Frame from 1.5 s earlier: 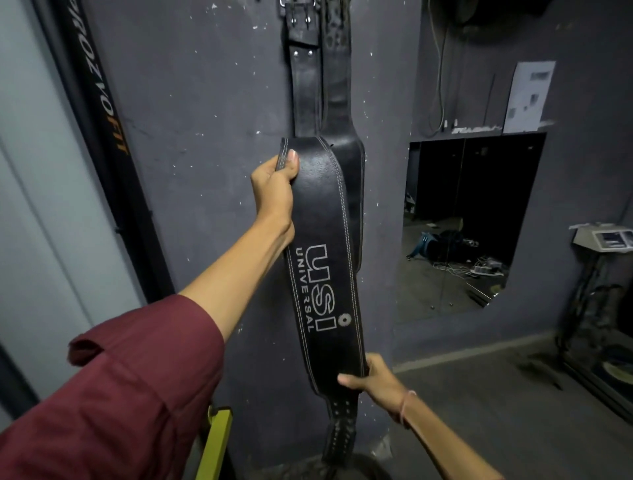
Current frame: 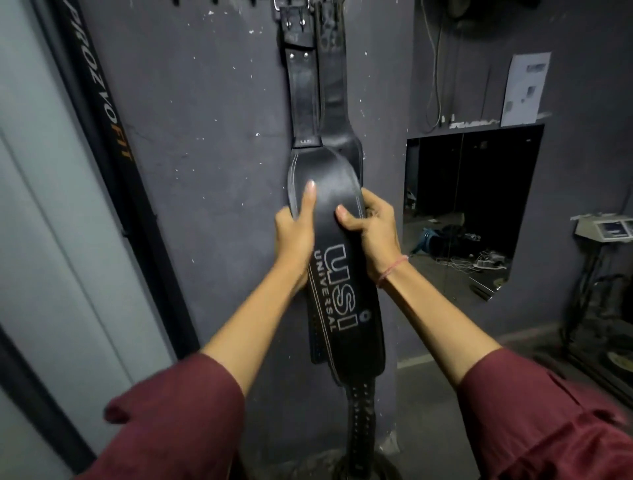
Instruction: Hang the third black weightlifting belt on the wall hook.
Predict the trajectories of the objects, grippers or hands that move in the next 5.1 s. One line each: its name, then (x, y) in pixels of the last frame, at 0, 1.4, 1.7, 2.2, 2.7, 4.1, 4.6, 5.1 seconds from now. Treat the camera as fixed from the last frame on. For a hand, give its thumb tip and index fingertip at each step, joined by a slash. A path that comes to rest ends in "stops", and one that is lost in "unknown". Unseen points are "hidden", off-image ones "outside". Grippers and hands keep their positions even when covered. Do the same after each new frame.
black leather USI weightlifting belt: (338, 272) (343, 349) (322, 340) (338, 306) (344, 300) (341, 318) (329, 324) (330, 329)
left hand: (313, 182)/(319, 209) (322, 202)/(326, 188) (308, 198)/(310, 179) (314, 180)/(315, 168) (323, 228)/(319, 223) (298, 136)/(307, 145) (314, 162)/(305, 157) (287, 172)/(298, 163)
right hand: (336, 213)/(334, 201) (339, 214)/(342, 215) (322, 318)/(338, 323) (322, 176)/(316, 176) (343, 162)/(342, 157) (340, 199)/(332, 161) (341, 142)/(336, 154) (329, 168)/(328, 152)

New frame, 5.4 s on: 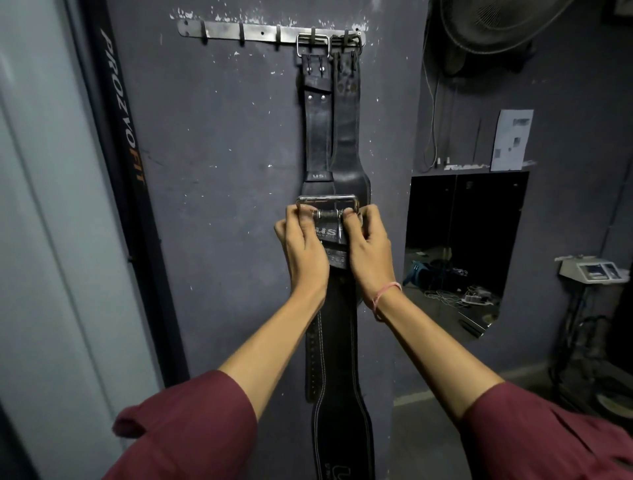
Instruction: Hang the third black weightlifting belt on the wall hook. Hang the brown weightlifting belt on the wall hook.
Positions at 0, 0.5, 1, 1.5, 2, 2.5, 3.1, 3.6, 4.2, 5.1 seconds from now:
black leather USI weightlifting belt: (339, 371) (318, 359) (295, 284) (287, 194) (278, 182) (283, 207) (290, 227) (292, 316) stops
left hand: (302, 211)/(314, 213) (282, 190)/(298, 212) (265, 145)/(278, 165) (258, 34)/(266, 52) (258, 31)/(253, 36) (268, 76)/(264, 76) (262, 269)/(267, 271) (282, 471)/(287, 476) outside outside
right hand: (347, 210)/(354, 228) (336, 201)/(321, 216) (310, 156)/(302, 173) (301, 50)/(301, 69) (300, 40)/(296, 48) (290, 74)/(294, 66) (276, 273)/(276, 268) (310, 476)/(299, 477) outside outside

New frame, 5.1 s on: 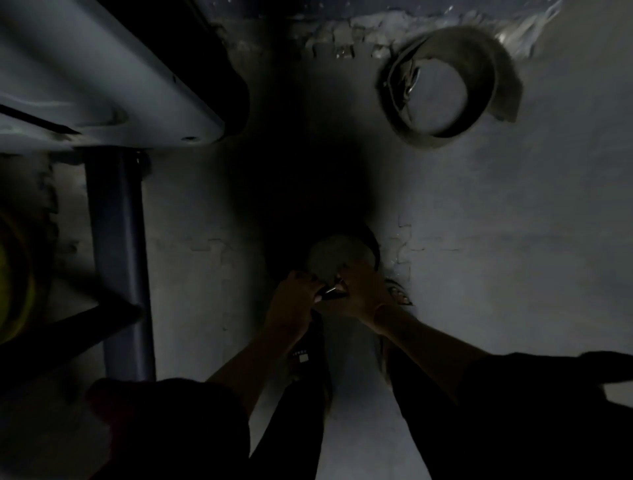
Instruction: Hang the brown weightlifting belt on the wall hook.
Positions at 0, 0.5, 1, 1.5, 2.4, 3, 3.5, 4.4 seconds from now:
brown suede weightlifting belt: (331, 262) (426, 238) hidden hidden hidden hidden hidden hidden
left hand: (321, 295)/(325, 280) (403, 303)/(393, 268) unknown
right hand: (333, 305)/(341, 284) (447, 264)/(444, 263) unknown

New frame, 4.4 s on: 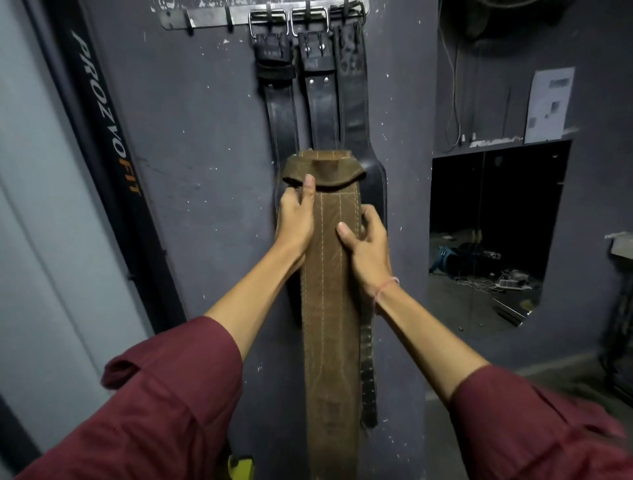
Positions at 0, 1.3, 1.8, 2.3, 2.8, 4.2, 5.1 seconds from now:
brown suede weightlifting belt: (331, 312) (332, 313) (339, 318) (338, 326) (334, 328) (287, 239) (257, 156)
left hand: (313, 175)/(319, 196) (311, 234)/(315, 249) (312, 225)/(313, 220) (314, 230)/(314, 216) (283, 191)/(328, 207) (228, 107)/(248, 127) (196, 9)/(210, 34)
right hand: (339, 223)/(341, 213) (339, 193)/(336, 191) (351, 405)/(349, 385) (324, 228)/(326, 224) (338, 202)/(333, 205) (275, 105)/(274, 136) (250, 6)/(251, 21)

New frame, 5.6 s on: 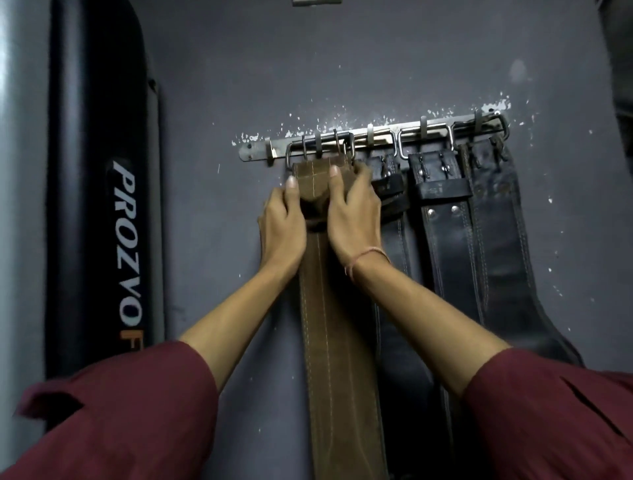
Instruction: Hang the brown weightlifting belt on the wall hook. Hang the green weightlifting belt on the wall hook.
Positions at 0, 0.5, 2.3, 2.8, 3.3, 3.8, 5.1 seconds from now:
brown suede weightlifting belt: (338, 336) outside hidden hidden outside stops
left hand: (288, 181)/(303, 199) (317, 445)/(326, 421) unknown
right hand: (332, 169)/(353, 164) (365, 468)/(376, 428) unknown

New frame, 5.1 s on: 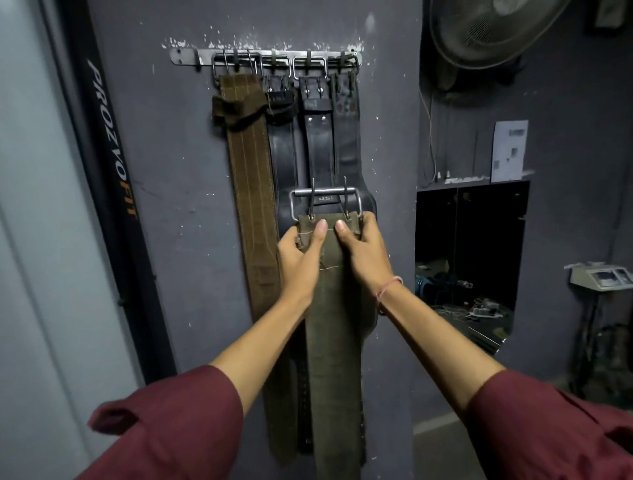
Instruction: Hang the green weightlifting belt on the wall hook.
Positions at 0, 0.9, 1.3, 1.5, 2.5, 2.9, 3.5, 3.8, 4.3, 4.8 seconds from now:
olive green weightlifting belt: (333, 346) (319, 313) (318, 314) (319, 318) (326, 338) (329, 328) (333, 328) (328, 327) (323, 328) (330, 322)
left hand: (322, 222)/(325, 230) (305, 167)/(291, 186) (304, 163)/(292, 182) (304, 164)/(285, 186) (333, 321)/(327, 317) (343, 392)/(326, 385) (308, 217)/(306, 210) (305, 219)/(304, 209) (284, 181)/(310, 207) (288, 195)/(311, 209)
right hand: (337, 221)/(343, 226) (323, 318)/(321, 305) (321, 279)/(319, 267) (326, 363)/(322, 345) (328, 221)/(328, 213) (334, 208)/(333, 200) (325, 296)/(328, 278) (330, 401)/(329, 382) (318, 253)/(314, 237) (346, 210)/(336, 230)

